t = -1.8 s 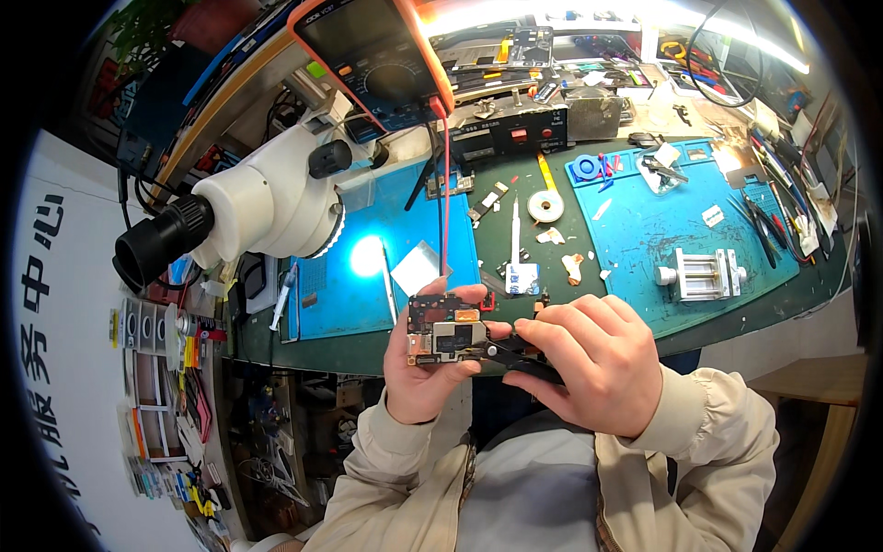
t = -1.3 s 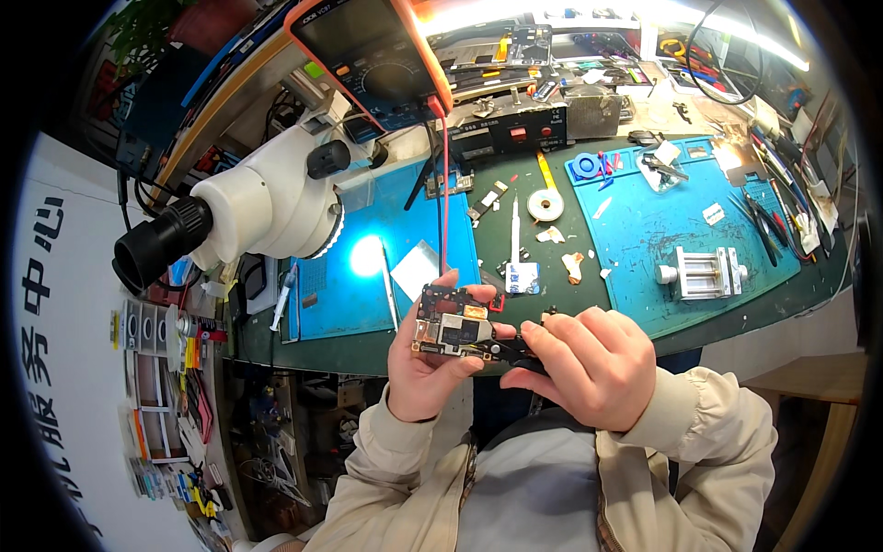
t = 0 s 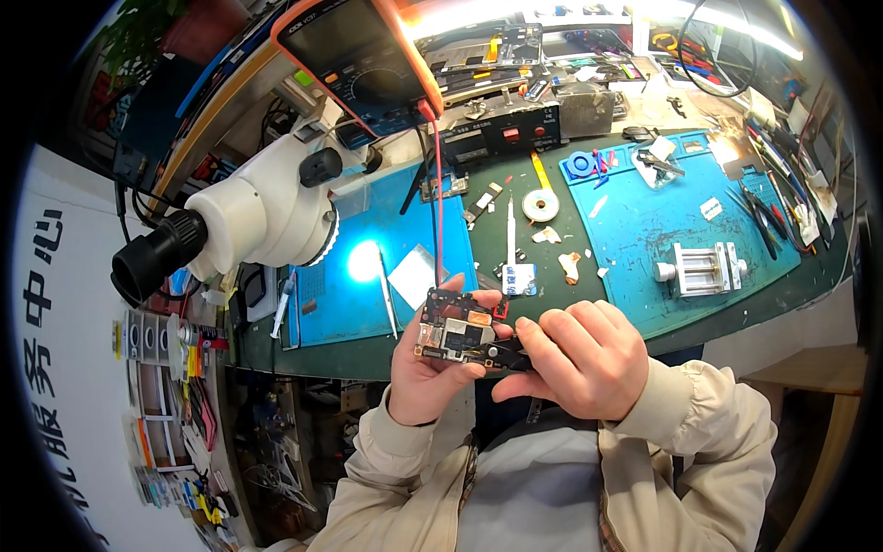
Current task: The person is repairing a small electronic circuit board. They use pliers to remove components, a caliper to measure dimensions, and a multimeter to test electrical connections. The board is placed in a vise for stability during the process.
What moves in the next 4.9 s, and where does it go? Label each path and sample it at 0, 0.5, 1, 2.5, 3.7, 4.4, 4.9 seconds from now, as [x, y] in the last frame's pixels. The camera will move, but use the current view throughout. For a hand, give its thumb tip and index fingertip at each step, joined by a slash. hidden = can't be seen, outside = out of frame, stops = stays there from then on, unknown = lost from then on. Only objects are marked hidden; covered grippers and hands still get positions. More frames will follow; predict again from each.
phone circuit board: [459, 331] [461, 329] [461, 327] [451, 331] [484, 312] [496, 331] [499, 331]
black cutting pliers: [512, 356] [513, 350] [516, 352] [564, 328] [566, 278] [547, 320] [544, 324]
left hand: [484, 370]/[452, 274] [487, 366]/[457, 272] [484, 362]/[454, 272] [483, 367]/[437, 279] [489, 362]/[484, 277] [491, 378]/[489, 284] [495, 378]/[498, 291]
right hand: [503, 385]/[530, 329] [508, 369]/[534, 322] [504, 373]/[529, 324] [535, 345]/[568, 293] [572, 295]/[569, 262] [572, 321]/[557, 288] [568, 323]/[556, 292]

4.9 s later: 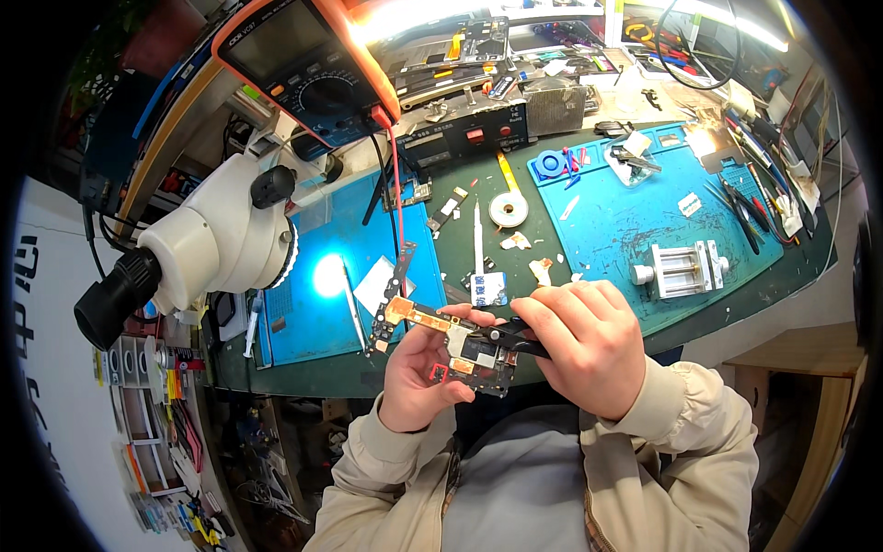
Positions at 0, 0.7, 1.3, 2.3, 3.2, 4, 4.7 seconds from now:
left hand: [467, 398]/[467, 303] [470, 407]/[464, 303] [466, 397]/[460, 298] stops
right hand: [541, 334]/[528, 304] [540, 340]/[533, 318] [539, 333]/[541, 327] [530, 335]/[520, 308] [537, 331]/[543, 327] [535, 336]/[516, 306] [538, 331]/[542, 327]

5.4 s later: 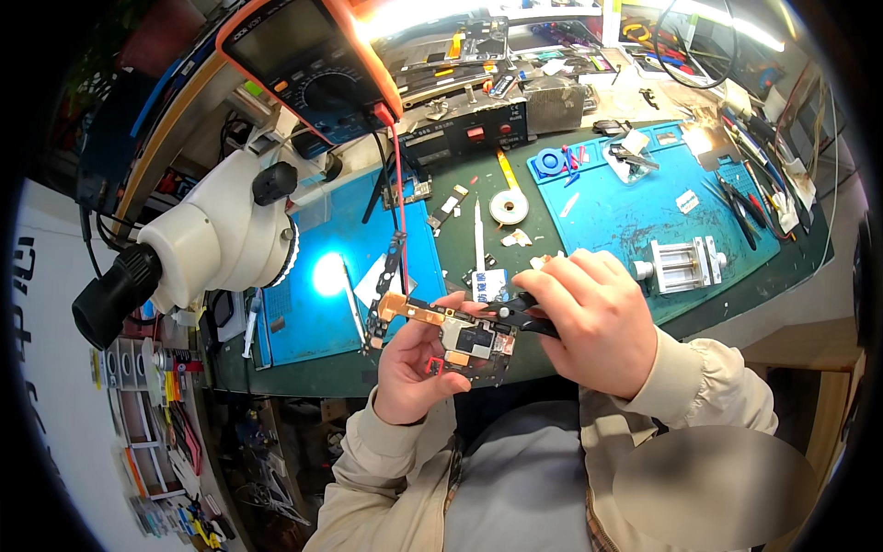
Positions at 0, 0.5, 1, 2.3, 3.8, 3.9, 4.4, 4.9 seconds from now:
phone circuit board: [462, 339] [469, 349] [473, 347] [470, 350] [495, 374] [495, 373] [498, 372] [479, 358]
black cutting pliers: [523, 316] [519, 333] [519, 333] [521, 335] [546, 361] [546, 360] [545, 359] [624, 349]
left hand: [466, 387]/[453, 290] [481, 397]/[468, 305] [481, 401]/[467, 301] [476, 403]/[464, 300] [503, 431]/[503, 328] [502, 430]/[501, 328] [505, 428]/[500, 317] [489, 413]/[479, 312]
right hand: [545, 313]/[530, 287] [542, 323]/[525, 291] [551, 330]/[529, 300] [548, 324]/[544, 311] [566, 353]/[554, 315] [568, 354]/[555, 317] [568, 351]/[565, 330] [586, 359]/[586, 328]

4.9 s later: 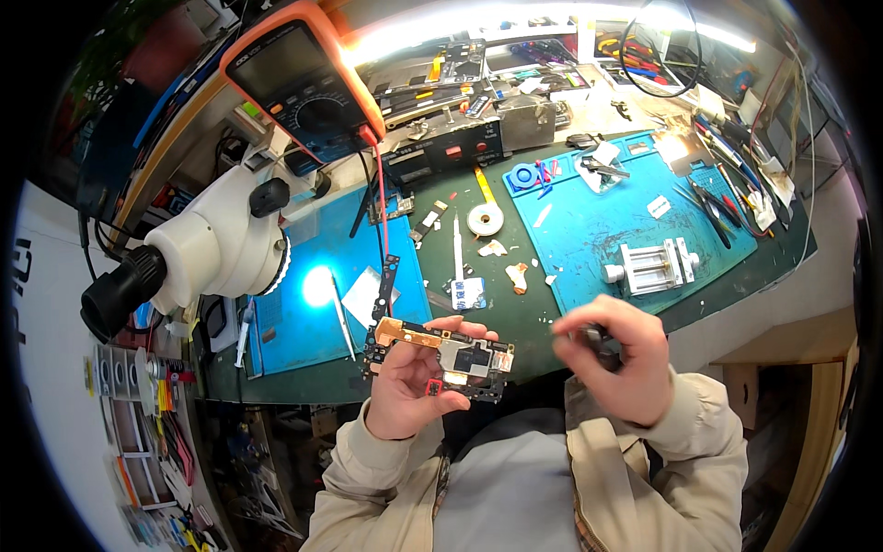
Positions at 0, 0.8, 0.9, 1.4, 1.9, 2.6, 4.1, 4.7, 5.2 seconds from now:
phone circuit board: [459, 357] [528, 361] [549, 358] [649, 285] [646, 274] stops
black cutting pliers: [599, 345] [735, 202] stops
left hand: [471, 410]/[459, 314] [534, 360]/[541, 330] [549, 356]/[559, 324] [648, 329]/[635, 258] [637, 317]/[645, 247] [635, 318]/[644, 236] [639, 319]/[648, 232] [636, 320]/[645, 234] [633, 321]/[640, 236]
right hand: [563, 356]/[560, 326] [727, 203]/[742, 191] [726, 196]/[742, 177] [661, 306]/[651, 275] [703, 261]/[703, 244] [691, 275]/[693, 256] [686, 279]/[690, 255] [685, 281]/[691, 245] [682, 284]/[687, 260]

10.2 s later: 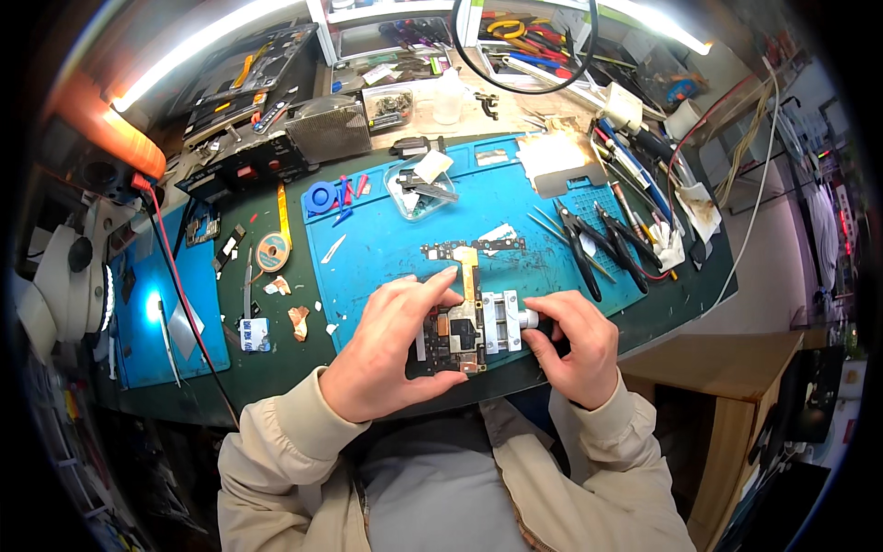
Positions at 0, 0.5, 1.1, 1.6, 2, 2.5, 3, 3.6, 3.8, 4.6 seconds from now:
phone circuit board: [462, 331] [444, 331] [397, 328] [411, 327] [448, 331] [462, 329] stops
left hand: [450, 378]/[455, 270] [436, 381]/[422, 262] [417, 391]/[347, 245] [422, 389]/[362, 252] [437, 384]/[422, 265] [452, 378]/[443, 264] [454, 379]/[445, 265] [457, 378]/[448, 264] [454, 377]/[448, 264] [453, 379]/[441, 264]
right hand: [528, 332]/[533, 305] [521, 334]/[531, 310] [520, 339]/[530, 339] [517, 338]/[525, 321] [522, 334]/[529, 304] stops

